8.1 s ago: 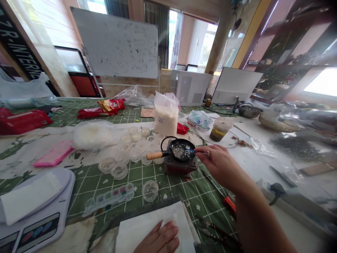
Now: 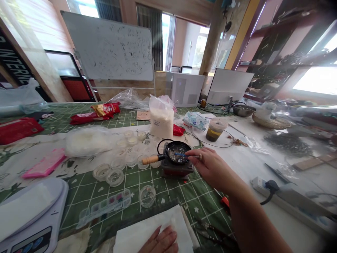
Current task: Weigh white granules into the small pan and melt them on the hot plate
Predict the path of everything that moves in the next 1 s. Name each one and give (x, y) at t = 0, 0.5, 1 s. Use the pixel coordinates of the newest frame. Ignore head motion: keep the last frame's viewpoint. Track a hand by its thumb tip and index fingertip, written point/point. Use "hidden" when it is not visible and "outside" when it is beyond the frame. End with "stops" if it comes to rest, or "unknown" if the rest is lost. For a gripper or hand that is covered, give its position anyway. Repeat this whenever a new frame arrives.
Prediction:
right hand: (194, 158)/(188, 158) (194, 157)/(188, 158) (196, 151)/(192, 150)

